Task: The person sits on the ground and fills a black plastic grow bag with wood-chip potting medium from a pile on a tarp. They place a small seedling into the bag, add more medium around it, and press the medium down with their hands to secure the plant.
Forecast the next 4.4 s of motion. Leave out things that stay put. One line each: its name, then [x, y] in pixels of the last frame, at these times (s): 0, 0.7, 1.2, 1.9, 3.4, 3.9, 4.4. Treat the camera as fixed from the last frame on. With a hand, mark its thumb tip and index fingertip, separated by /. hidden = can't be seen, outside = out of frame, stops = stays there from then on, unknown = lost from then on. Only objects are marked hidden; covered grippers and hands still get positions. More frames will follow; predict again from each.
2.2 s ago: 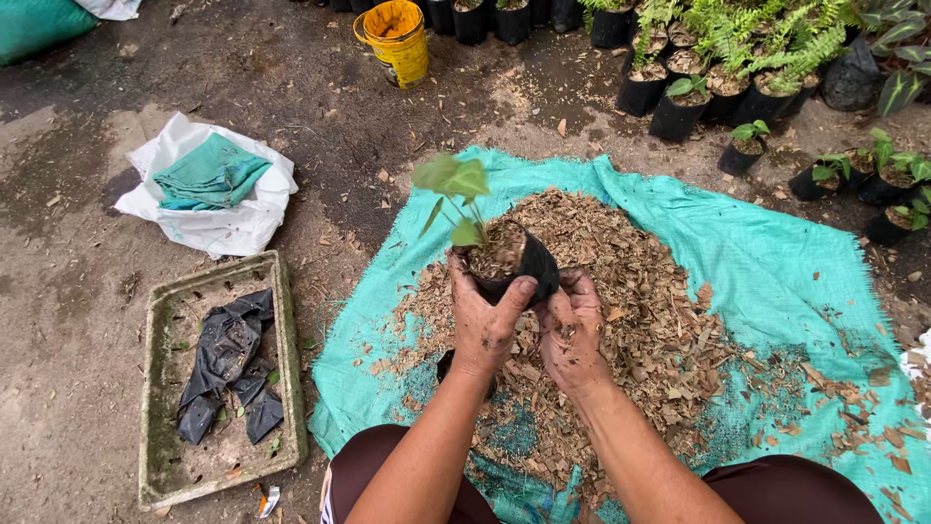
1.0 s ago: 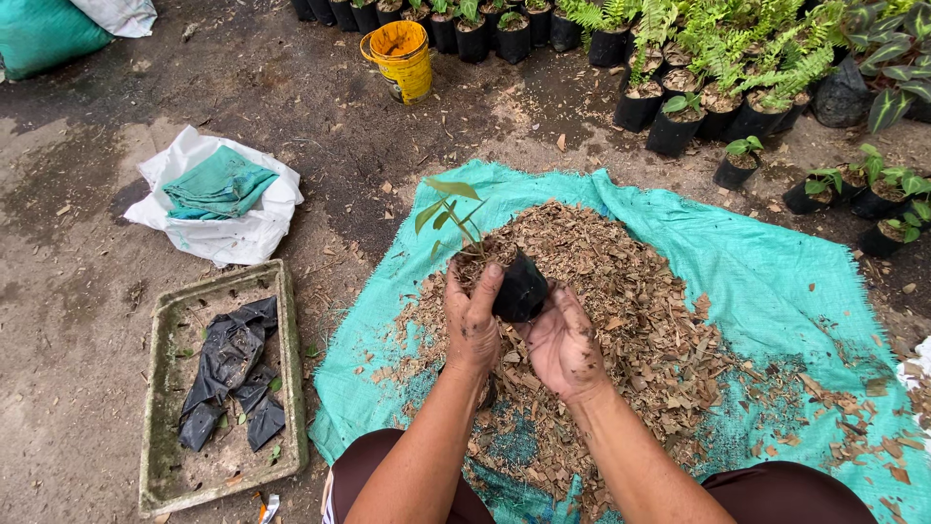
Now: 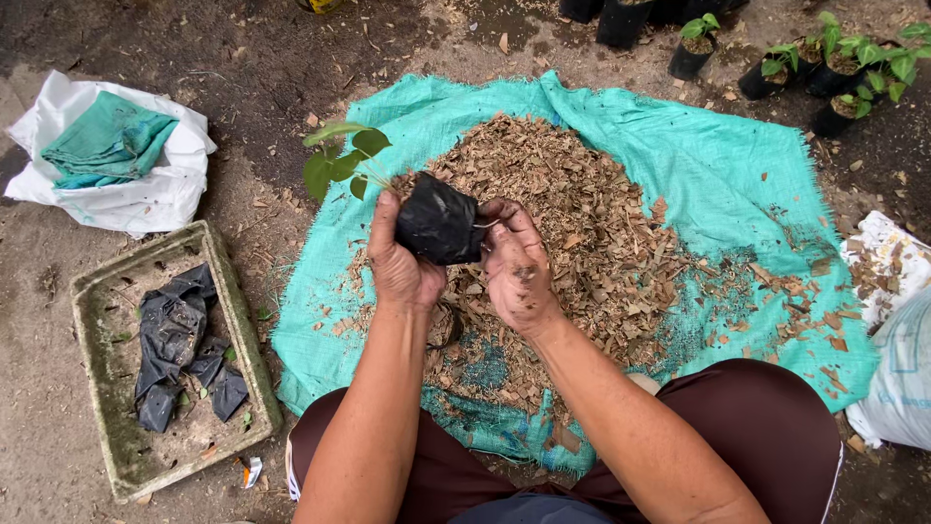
small green seedling: [349, 157] [364, 167] [374, 168] [369, 174] [320, 160] [329, 208] [351, 217]
small crumpled black grow bag: [438, 221] [425, 226] [412, 226] [422, 224] [459, 186] [420, 225] [435, 226]
left hand: [387, 193]/[417, 187] [367, 194]/[413, 178] [364, 195]/[415, 178] [368, 194]/[411, 182] [377, 184]/[368, 195] [332, 211]/[371, 192] [350, 219]/[384, 202]
right hand: [491, 230]/[485, 213] [479, 241]/[475, 228] [462, 251]/[464, 230] [468, 260]/[465, 233] [448, 213]/[455, 206] [445, 234]/[436, 218] [454, 223]/[453, 191]

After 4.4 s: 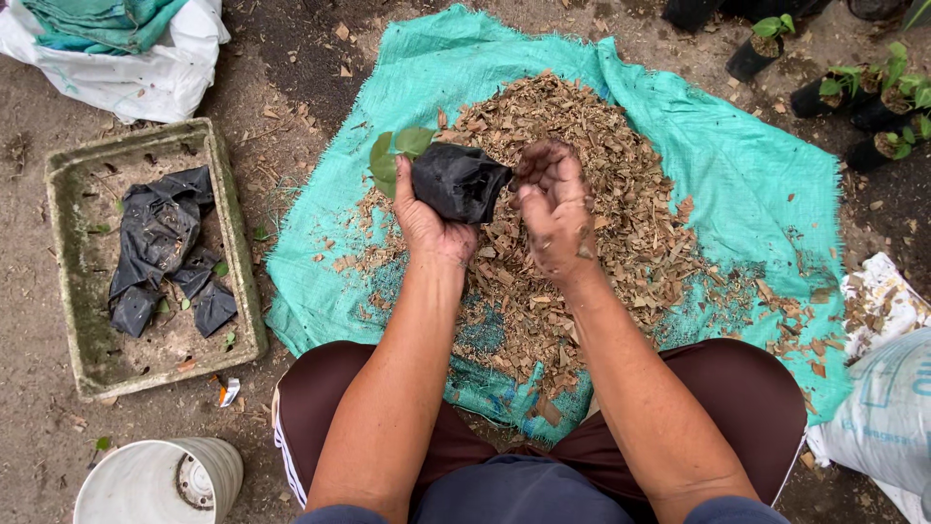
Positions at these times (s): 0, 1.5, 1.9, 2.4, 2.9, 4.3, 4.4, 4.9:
small green seedling: [396, 154] [420, 160] [429, 139] [393, 167] [379, 218] [434, 273] stops
small crumpled black grow bag: [460, 182] [471, 98] [232, 234] [221, 317] stops
open black grow bag: [443, 274] [443, 274] [443, 274] [443, 274] [443, 274] [447, 294] stops
left hand: [395, 156]/[434, 146] [427, 137]/[462, 137] [405, 146]/[442, 152] [391, 168]/[412, 189] [378, 218]/[387, 213] [433, 294]/[433, 281] [431, 294]/[429, 281] [427, 303]/[418, 285]
right hand: [518, 185]/[524, 150] [459, 118]/[458, 100] [178, 232]/[164, 210] [436, 155]/[440, 135] [428, 240]/[427, 216] [449, 254]/[441, 255] [458, 254]/[448, 253] [459, 300]/[459, 280]

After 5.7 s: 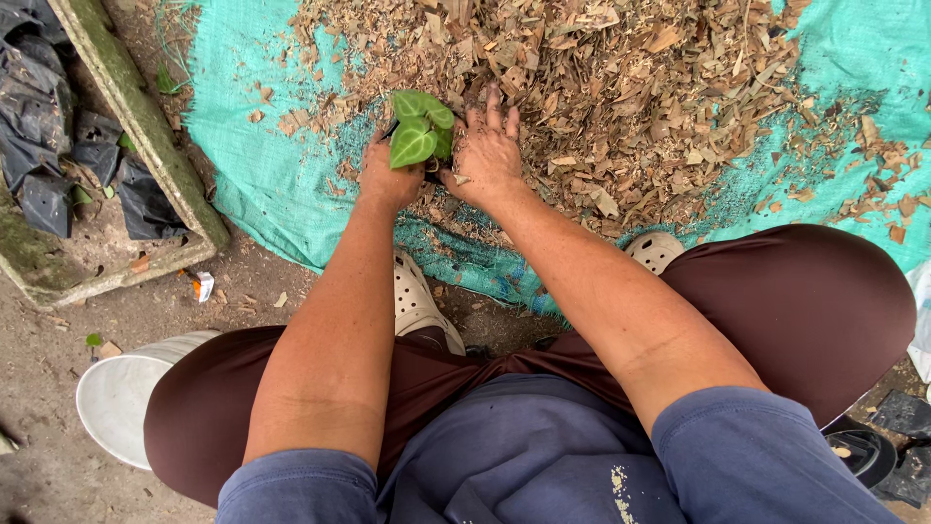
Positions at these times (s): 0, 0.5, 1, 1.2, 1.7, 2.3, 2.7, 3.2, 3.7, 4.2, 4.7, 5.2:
small green seedling: [419, 128] [412, 125] [402, 119] [401, 126] [402, 132] [400, 140] [412, 132] [420, 120] [424, 121] [420, 129] stops
left hand: [419, 156]/[421, 136] [413, 163]/[396, 152] [397, 174]/[386, 162] [403, 186]/[403, 176] [409, 169]/[392, 137] [428, 158]/[387, 111] [431, 153]/[429, 129] [434, 149]/[434, 121] [435, 146]/[430, 119] [436, 152]/[430, 126] [429, 151]/[396, 117] [433, 163]/[426, 133]
right hand: [445, 180]/[458, 118] [491, 191]/[492, 148] [469, 193]/[474, 186] [460, 196]/[459, 187] [483, 174]/[477, 164] [596, 121]/[640, 80] [573, 113]/[575, 84] [465, 139]/[483, 111] [477, 192]/[469, 169] [504, 138]/[498, 113] [578, 136]/[633, 99] [529, 133]/[530, 71]

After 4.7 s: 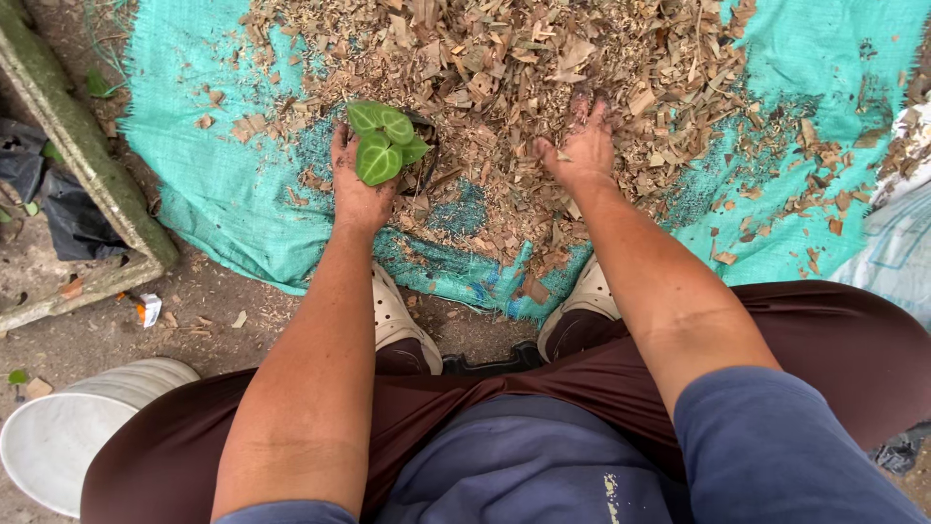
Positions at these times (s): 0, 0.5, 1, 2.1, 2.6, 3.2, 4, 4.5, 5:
small green seedling: [384, 140] [385, 141] [382, 143] [384, 138] [383, 133] [380, 131] [396, 144] [420, 149] [433, 156]
open black grow bag: [412, 157] [411, 160] [408, 160] [412, 156] [410, 151] [404, 152] [415, 162] [393, 127] [399, 141]
left hand: [397, 157]/[360, 123] [401, 169]/[393, 138] [400, 167]/[376, 129] [398, 143]/[375, 117] [404, 142]/[401, 120] [407, 152]/[378, 117] [388, 145]/[376, 125] [400, 146]/[371, 115] [428, 166]/[414, 133]
right hand: [543, 140]/[593, 104] [497, 138]/[496, 77] [602, 40]/outside [429, 153]/[420, 119] [434, 148]/[426, 121] [428, 175]/[426, 133] [543, 182]/[569, 181] [472, 90]/[476, 46] [389, 139]/[387, 108]

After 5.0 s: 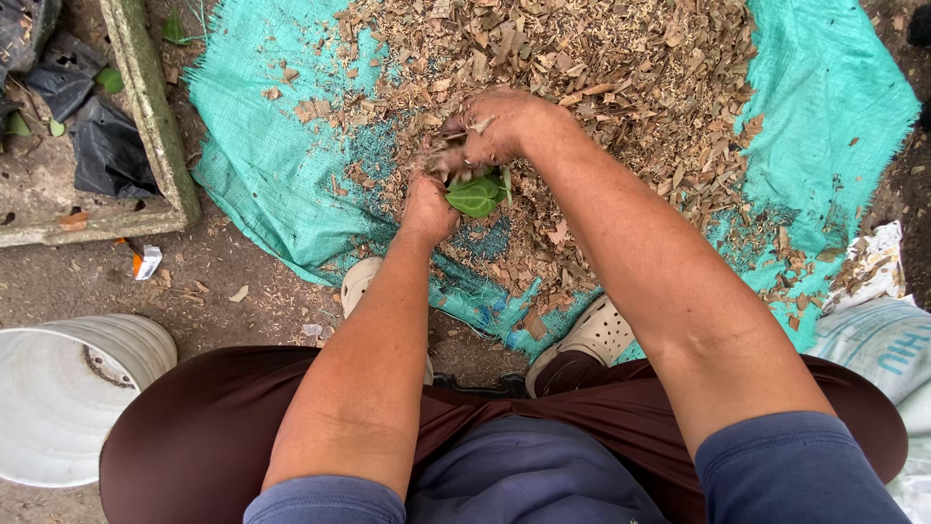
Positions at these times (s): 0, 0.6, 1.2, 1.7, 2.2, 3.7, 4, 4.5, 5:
small green seedling: [476, 189] [469, 179] [455, 177] [448, 180] [445, 175] [440, 163] [428, 154] [430, 169] [429, 175]
open black grow bag: [448, 169] [449, 161] [451, 184] [455, 188] [455, 179] [440, 185] [434, 181] [433, 189] [427, 197]
left hand: [469, 197]/[463, 165] [424, 156]/[446, 141] [410, 151]/[434, 147] [410, 150]/[434, 146] [421, 156]/[428, 139] [437, 193]/[391, 145] [409, 172]/[403, 145] [415, 197]/[404, 187] [411, 188]/[397, 173]
right hand: [453, 167]/[453, 139] [505, 152]/[492, 110] [494, 159]/[474, 131] [486, 192]/[488, 149] [523, 175]/[537, 126] [468, 208]/[470, 191] [460, 198]/[487, 177] [493, 179]/[498, 156] [467, 237]/[451, 216]

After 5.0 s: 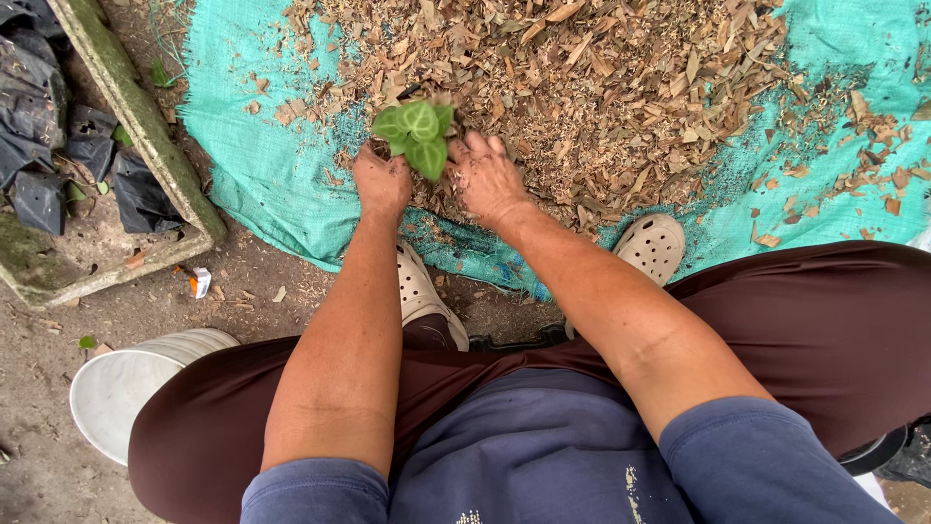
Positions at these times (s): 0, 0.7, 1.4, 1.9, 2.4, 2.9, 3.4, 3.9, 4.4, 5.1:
left hand: [398, 151]/[384, 141] [406, 154]/[373, 122] [402, 142]/[385, 103] [417, 161]/[397, 134] [393, 150]/[375, 126] [374, 136]/[373, 117] [419, 147]/[389, 116] [368, 137]/[377, 126] [397, 161]/[374, 140] [397, 133]/[366, 98]
right hand: [468, 187]/[447, 170] [564, 163]/[620, 161] [460, 172]/[466, 152] [464, 156]/[465, 131] [451, 161]/[457, 100] [443, 167]/[454, 120] [485, 160]/[460, 137] [476, 154]/[453, 144] [471, 214]/[431, 219] [546, 122]/[541, 89]

